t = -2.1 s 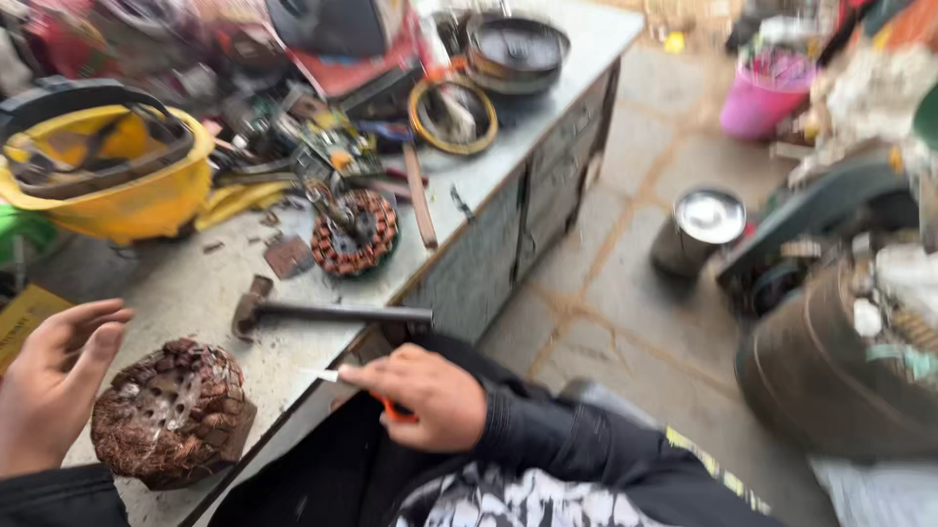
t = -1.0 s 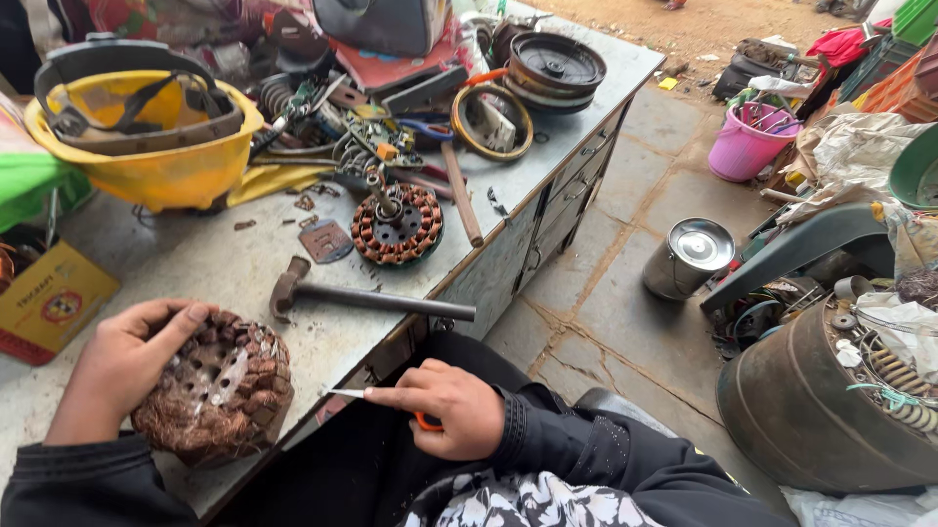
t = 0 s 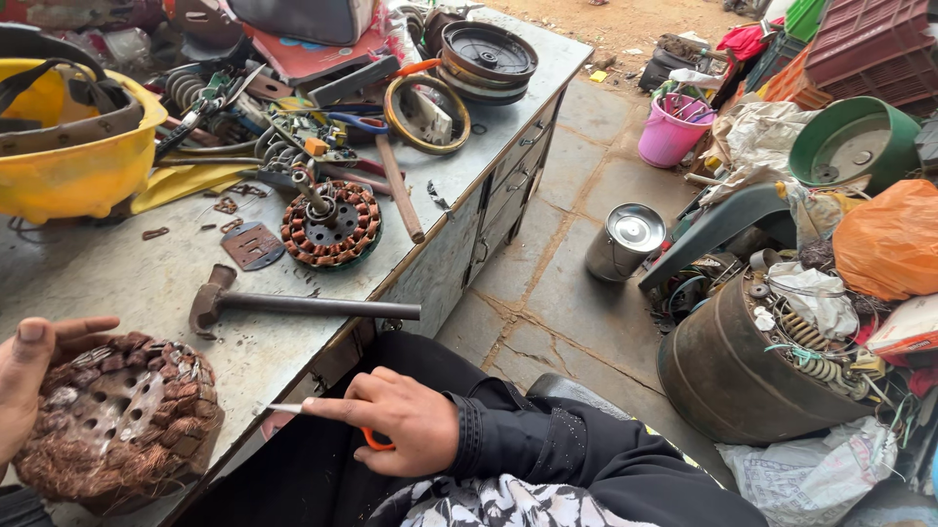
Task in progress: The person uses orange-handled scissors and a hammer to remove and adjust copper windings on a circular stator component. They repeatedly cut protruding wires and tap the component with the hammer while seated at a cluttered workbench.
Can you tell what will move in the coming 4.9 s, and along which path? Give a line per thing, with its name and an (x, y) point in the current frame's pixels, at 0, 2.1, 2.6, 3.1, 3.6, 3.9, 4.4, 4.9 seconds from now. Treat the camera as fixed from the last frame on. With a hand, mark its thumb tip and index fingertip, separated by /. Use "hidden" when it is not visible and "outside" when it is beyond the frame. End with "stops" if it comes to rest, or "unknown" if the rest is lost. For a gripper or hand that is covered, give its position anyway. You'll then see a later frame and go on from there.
orange-handled scissors: (361, 429) (656, 271) (812, 517) outside outside outside (750, 524) (660, 362)
left hand: (38, 324)/(111, 336) (32, 368)/(40, 382) (40, 348)/(57, 355) (51, 354)/(67, 353) (27, 351)/(44, 344) (27, 357)/(39, 350) (27, 371)/(40, 373) (65, 388)/(76, 376)
right hand: (365, 454)/(304, 405) (652, 305)/(645, 213) outside outside outside outside (746, 506)/(766, 519) (632, 376)/(657, 316)

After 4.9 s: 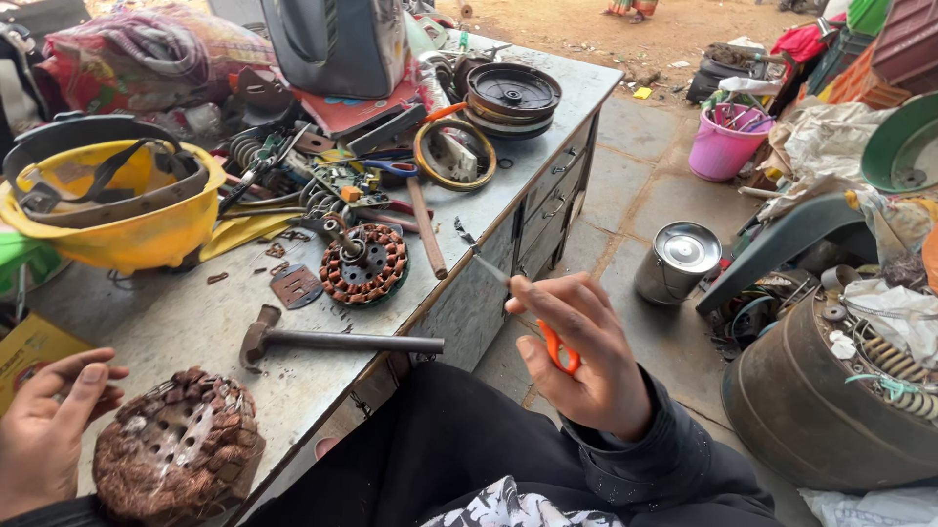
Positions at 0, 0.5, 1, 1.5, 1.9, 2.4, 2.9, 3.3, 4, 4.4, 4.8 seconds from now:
orange-handled scissors: (539, 322) (505, 344) (476, 346) (457, 358) (442, 366) (373, 399) (330, 357) (307, 345) (295, 372) (322, 383) (344, 365)
stator with frayed copper windings: (177, 442) (177, 442) (177, 442) (185, 437) (196, 432) (221, 378) (202, 337) (193, 325) (198, 343) (218, 353) (244, 352)
left hand: (93, 368)/(106, 361) (124, 370)/(136, 359) (140, 367)/(164, 355) (129, 361)/(185, 348) (172, 359)/(205, 344) (227, 321)/(237, 307) (219, 294)/(226, 279) (208, 287)/(216, 274) (198, 306)/(209, 297) (216, 317)/(228, 306) (233, 316)/(243, 304)
right hand: (528, 340)/(519, 275) (496, 361)/(469, 303) (471, 365)/(436, 309) (449, 385)/(421, 311) (443, 389)/(407, 329) (376, 410)/(316, 383) (338, 368)/(280, 342) (317, 354)/(255, 330) (311, 375)/(254, 345) (324, 391)/(279, 358) (359, 379)/(327, 366)

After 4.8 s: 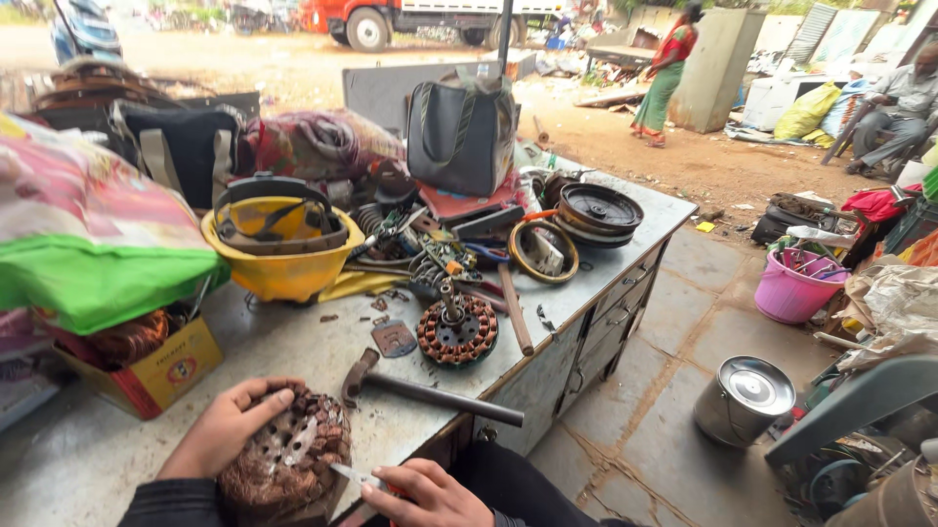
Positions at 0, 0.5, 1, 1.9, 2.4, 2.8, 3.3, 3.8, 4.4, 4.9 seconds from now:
orange-handled scissors: (387, 489) (395, 495) (410, 521) outside (405, 513) (421, 450) (410, 440) (411, 387) (421, 346) (419, 355)
stator with frayed copper windings: (289, 449) (288, 453) (294, 459) (307, 472) (303, 458) (323, 421) (325, 398) (334, 358) (346, 335) (350, 321)
left hand: (286, 398)/(299, 386) (286, 393)/(280, 364) (297, 408)/(306, 395) (313, 425)/(314, 414) (302, 410)/(308, 395) (321, 373)/(322, 364) (325, 357)/(327, 343) (332, 321)/(338, 311) (350, 302)/(347, 295) (352, 289)/(350, 284)
right hand: (399, 508)/(370, 487) (405, 520)/(388, 489) outside/(393, 495) outside/(396, 522) outside/(382, 491) (429, 468)/(389, 435) (422, 455)/(394, 423) (423, 401)/(397, 372) (436, 327)/(409, 335) (436, 353)/(426, 340)

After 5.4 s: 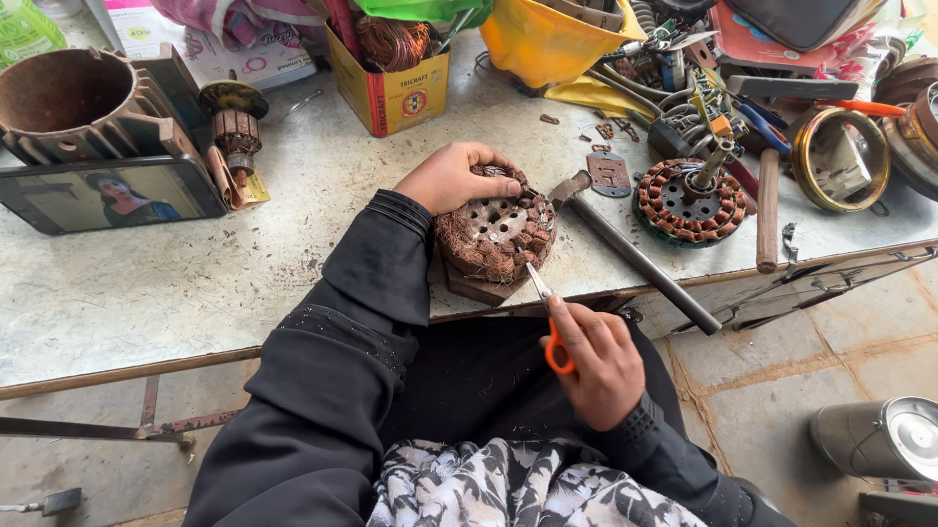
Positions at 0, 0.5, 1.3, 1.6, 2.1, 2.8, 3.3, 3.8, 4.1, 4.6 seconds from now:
orange-handled scissors: (553, 325) (569, 295) (586, 274) (592, 272) (575, 272) (574, 261) (577, 307) (625, 267) (620, 248) (639, 241)
stator with frayed copper windings: (495, 227) (504, 211) (516, 198) (521, 196) (526, 186) (517, 177) (514, 184) (535, 152) (536, 139) (629, 118)
left hand: (517, 188)/(518, 176) (523, 175)/(525, 161) (537, 161)/(536, 146) (540, 160)/(538, 145) (548, 146)/(543, 129) (542, 141)/(538, 133) (535, 147)/(538, 141) (541, 155)/(510, 85) (544, 203)/(516, 105) (568, 204)/(577, 110)
right hand: (544, 339)/(551, 293) (586, 312)/(562, 261) (577, 280)/(581, 243) (579, 270)/(579, 246) (574, 273)/(563, 247) (568, 269)/(565, 233) (567, 322)/(564, 280) (600, 292)/(607, 234) (607, 282)/(603, 223) (631, 282)/(625, 217)

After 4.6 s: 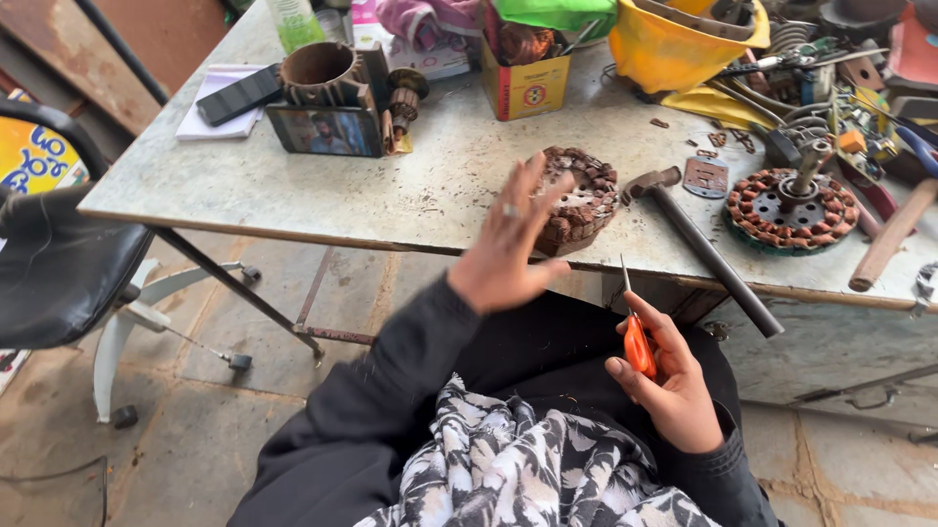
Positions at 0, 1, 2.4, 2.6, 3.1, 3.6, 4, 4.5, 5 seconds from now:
orange-handled scissors: (633, 325) (644, 293) (603, 297) (604, 302) (605, 304) (620, 316) (627, 319) (625, 325) (630, 334)
left hand: (566, 271)/(565, 186) (614, 301)/(613, 307) (564, 329)/(567, 289) (561, 330)/(565, 291) (556, 327)/(564, 284) (580, 350)/(589, 306) (588, 354)/(599, 308) (595, 356)/(600, 312) (623, 344)/(643, 284)
right hand: (610, 366)/(628, 297) (676, 331)/(657, 299) (644, 339)/(634, 304) (642, 342)/(632, 305) (639, 357)/(634, 311) (643, 369)/(643, 318) (653, 371)/(649, 321) (635, 374)/(643, 321) (628, 378)/(638, 320)

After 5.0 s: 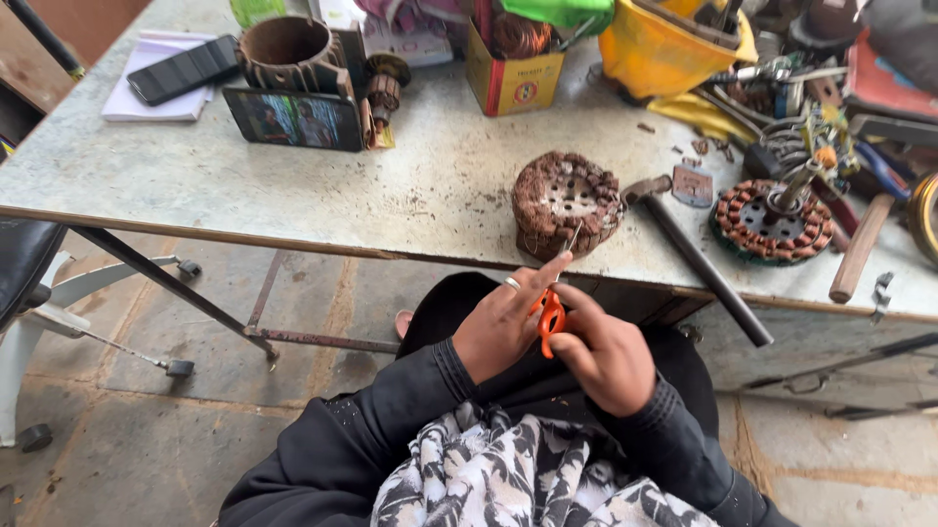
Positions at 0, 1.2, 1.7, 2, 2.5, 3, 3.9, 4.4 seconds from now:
orange-handled scissors: (551, 300) (518, 282) (524, 281) (522, 277) (515, 274) stops
stator with frayed copper windings: (567, 201) (579, 211) (576, 208) (576, 207) (585, 205) (589, 214) (586, 223) (574, 226)
left hand: (545, 310)/(562, 253) (527, 286)/(534, 259) (541, 282)/(543, 256) (533, 276)/(531, 250) (534, 280)/(543, 262) (522, 282)/(540, 262) (515, 270)/(516, 259) (509, 280)/(514, 264)
right hand: (549, 339)/(558, 287) (581, 260)/(597, 233) (580, 258)/(593, 228) (581, 260)/(582, 225) (579, 258)/(580, 224) (578, 265)/(580, 230) (580, 266)/(582, 234) (557, 196)/(559, 188)

